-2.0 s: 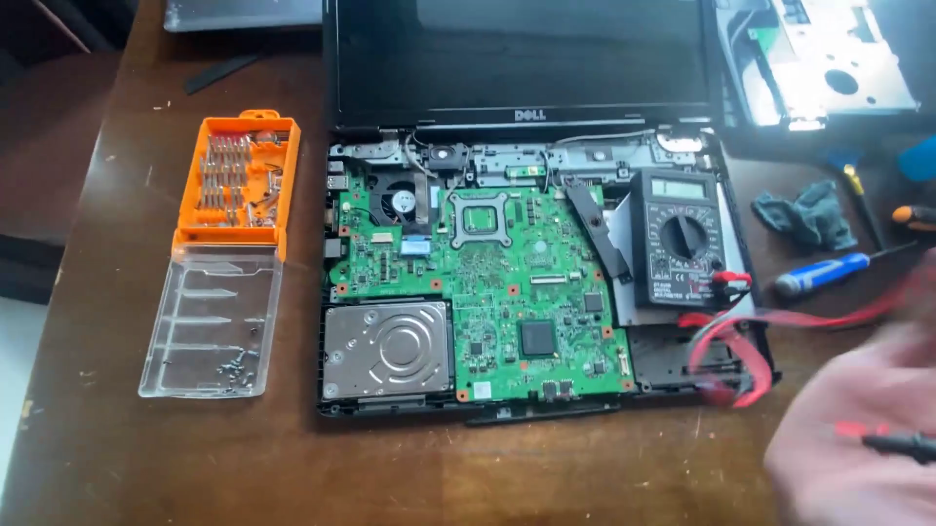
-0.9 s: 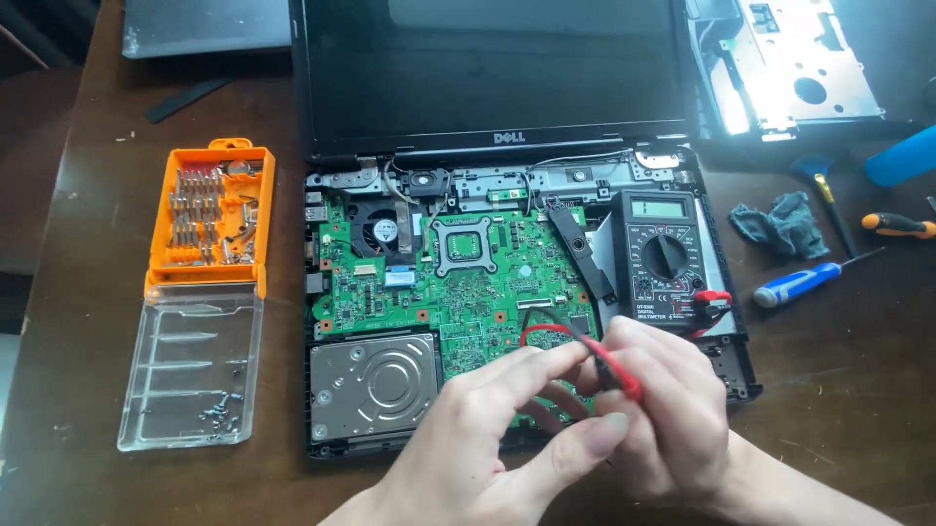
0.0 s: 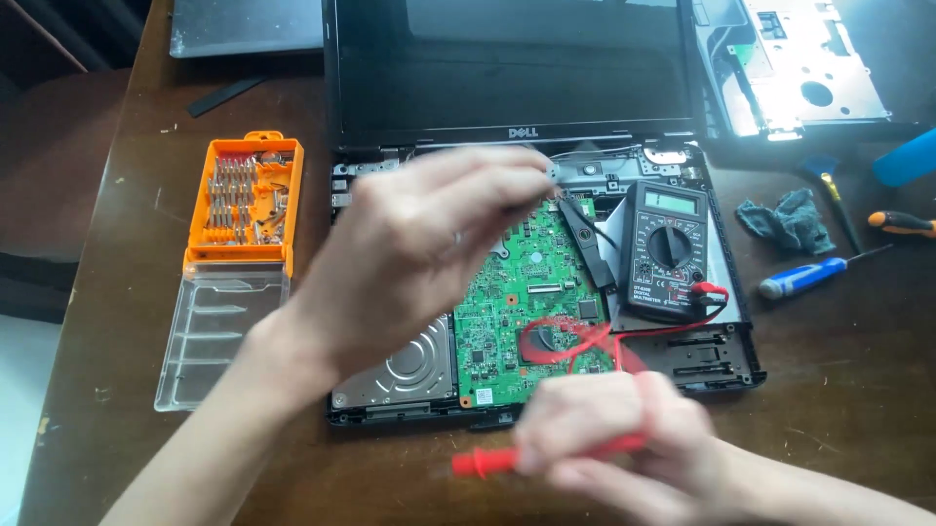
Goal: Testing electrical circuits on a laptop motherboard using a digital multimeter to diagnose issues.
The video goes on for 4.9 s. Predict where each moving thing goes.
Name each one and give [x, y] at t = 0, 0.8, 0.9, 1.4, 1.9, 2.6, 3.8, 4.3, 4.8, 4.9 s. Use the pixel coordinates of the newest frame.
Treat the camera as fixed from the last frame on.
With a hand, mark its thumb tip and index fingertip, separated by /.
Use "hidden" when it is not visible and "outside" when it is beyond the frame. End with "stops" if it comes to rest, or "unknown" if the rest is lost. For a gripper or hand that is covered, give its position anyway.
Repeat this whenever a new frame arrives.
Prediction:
red test probe: [541, 456] [547, 364] [541, 357] [551, 348] [549, 347] [548, 344] [651, 348] [688, 310] [550, 341] [553, 341]
black test probe: [471, 302] [411, 306] stops
left hand: [513, 218]/[527, 195] [419, 307]/[420, 307] [411, 295]/[410, 303] [416, 303]/[412, 310] stops
right hand: [605, 466]/[562, 459] [538, 367]/[534, 354] [532, 365]/[532, 355] [546, 348]/[555, 348] [538, 350]/[549, 352] [536, 345]/[548, 352] [656, 350]/[627, 353] [693, 308]/[656, 316] [565, 339]/[545, 342] [562, 334]/[547, 340]

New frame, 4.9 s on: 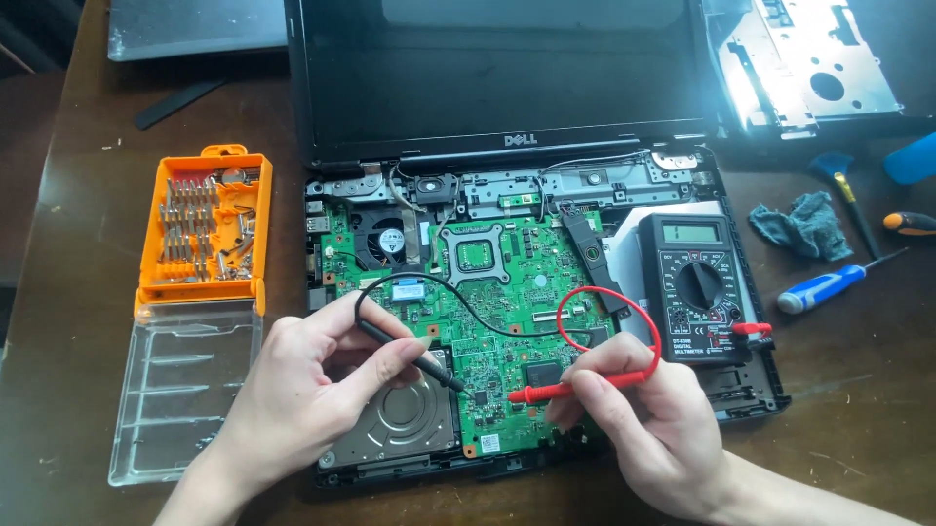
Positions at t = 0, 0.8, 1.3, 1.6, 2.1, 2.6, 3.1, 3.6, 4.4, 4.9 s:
red test probe: [575, 387] [566, 389] [569, 404] [569, 406] [569, 409] [570, 410] [568, 413] [565, 411] [558, 427] [561, 427]
right hand: [585, 380]/[567, 385] [569, 389]/[557, 391] [567, 411]/[559, 405] [567, 413]/[559, 408] [567, 416]/[556, 404] [568, 421]/[554, 410] [565, 422]/[552, 410] [564, 422]/[552, 410] [558, 435]/[543, 423] [558, 436]/[539, 429]

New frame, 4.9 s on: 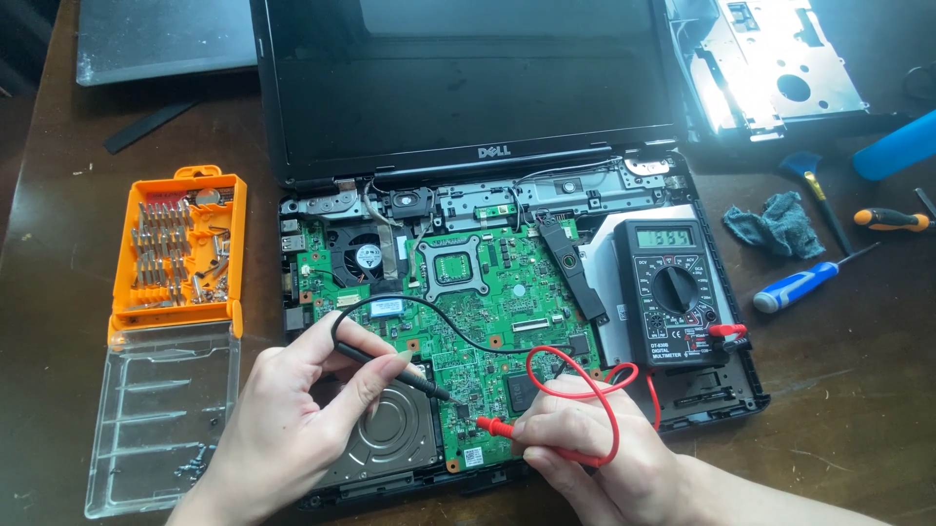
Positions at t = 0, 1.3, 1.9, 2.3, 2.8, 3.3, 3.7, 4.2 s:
black test probe: [392, 371] [393, 372] [393, 374] [393, 373] [399, 383] stops
left hand: [400, 368]/[392, 372] [400, 368]/[393, 369] [399, 368]/[391, 372] [400, 368]/[392, 372] [402, 374]/[397, 382] [410, 379]/[403, 386] stops
right hand: [532, 451]/[514, 444] [535, 451]/[515, 437] [533, 453]/[513, 435] [534, 453]/[514, 436] [553, 439]/[533, 432] [536, 446]/[523, 438] [537, 446]/[519, 436] [537, 451]/[523, 445]

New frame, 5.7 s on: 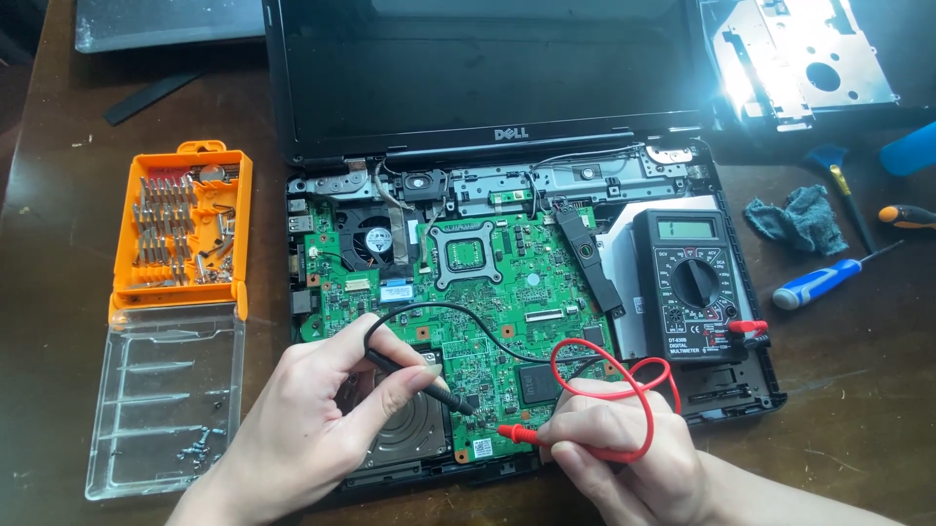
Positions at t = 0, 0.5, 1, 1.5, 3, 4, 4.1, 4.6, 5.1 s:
red test probe: [562, 444] [563, 444] [562, 446] [562, 450] [561, 448] [548, 456] stops
right hand: [564, 446]/[545, 447] [561, 455]/[542, 451] [559, 457]/[542, 456] [559, 463]/[538, 452] [559, 462]/[540, 456] [549, 466]/[527, 457] [548, 471]/[528, 457] [543, 480]/[526, 458] [542, 480]/[527, 460]

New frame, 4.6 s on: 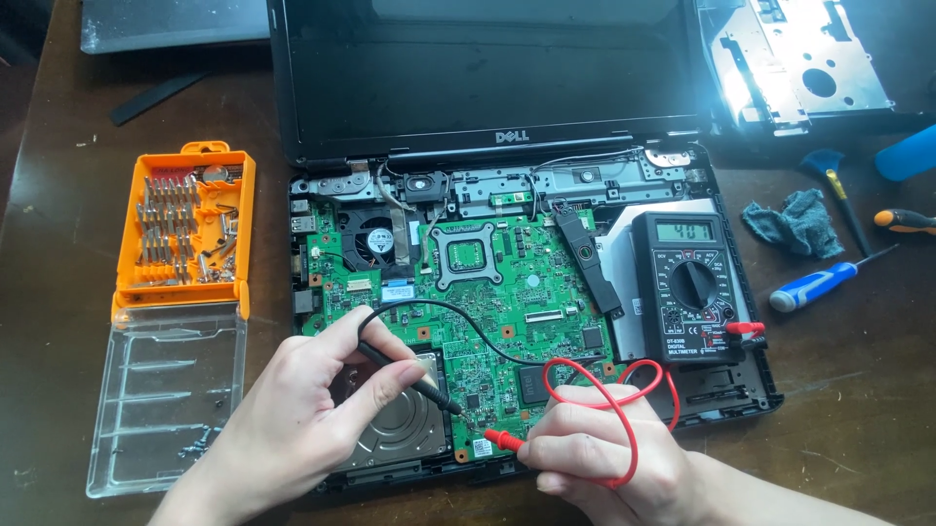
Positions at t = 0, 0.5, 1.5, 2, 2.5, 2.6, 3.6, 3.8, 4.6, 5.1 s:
red test probe: [547, 457] [547, 457] [546, 459] [546, 458] [580, 455] [591, 438] [563, 417] stops
right hand: [541, 479]/[525, 457] [541, 478]/[525, 459] [538, 480]/[523, 458] [541, 480]/[525, 458] [575, 480]/[546, 464] [588, 464]/[556, 461] [562, 429]/[541, 417] [561, 427]/[540, 418] [563, 429]/[541, 417] [570, 423]/[544, 408]

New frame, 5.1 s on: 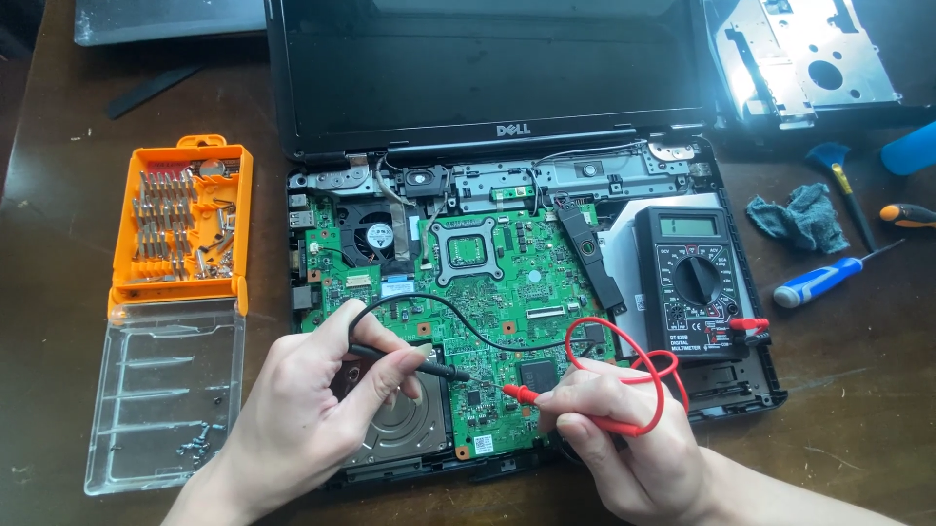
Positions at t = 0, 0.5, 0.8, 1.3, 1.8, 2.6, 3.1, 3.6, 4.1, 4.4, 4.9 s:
red test probe: [566, 411] [567, 410] [568, 410] [566, 410] [601, 408] [596, 408] [597, 412] [598, 413] [597, 417] [635, 472] [609, 471]
black test probe: [409, 362] [410, 363] [411, 364] [410, 364] [430, 387] [440, 391] [459, 407] [444, 391] [444, 394] [462, 403] [510, 441]
left hand: [417, 363]/[402, 371] [417, 363]/[403, 373] [417, 363]/[402, 374] [419, 363]/[404, 374] [436, 391]/[414, 398] [448, 394]/[427, 398] [462, 409]/[446, 404] [447, 393]/[428, 395] [449, 392]/[427, 398] [468, 402]/[451, 408] [529, 458]/[502, 452]
right hand: [572, 420]/[547, 405] [568, 423]/[545, 406] [566, 422]/[544, 410] [565, 424]/[544, 413] [606, 394]/[583, 419] [597, 402]/[571, 412] [596, 406]/[572, 420] [597, 407]/[569, 412] [602, 417]/[575, 422] [644, 484]/[629, 466] [612, 487]/[609, 457]

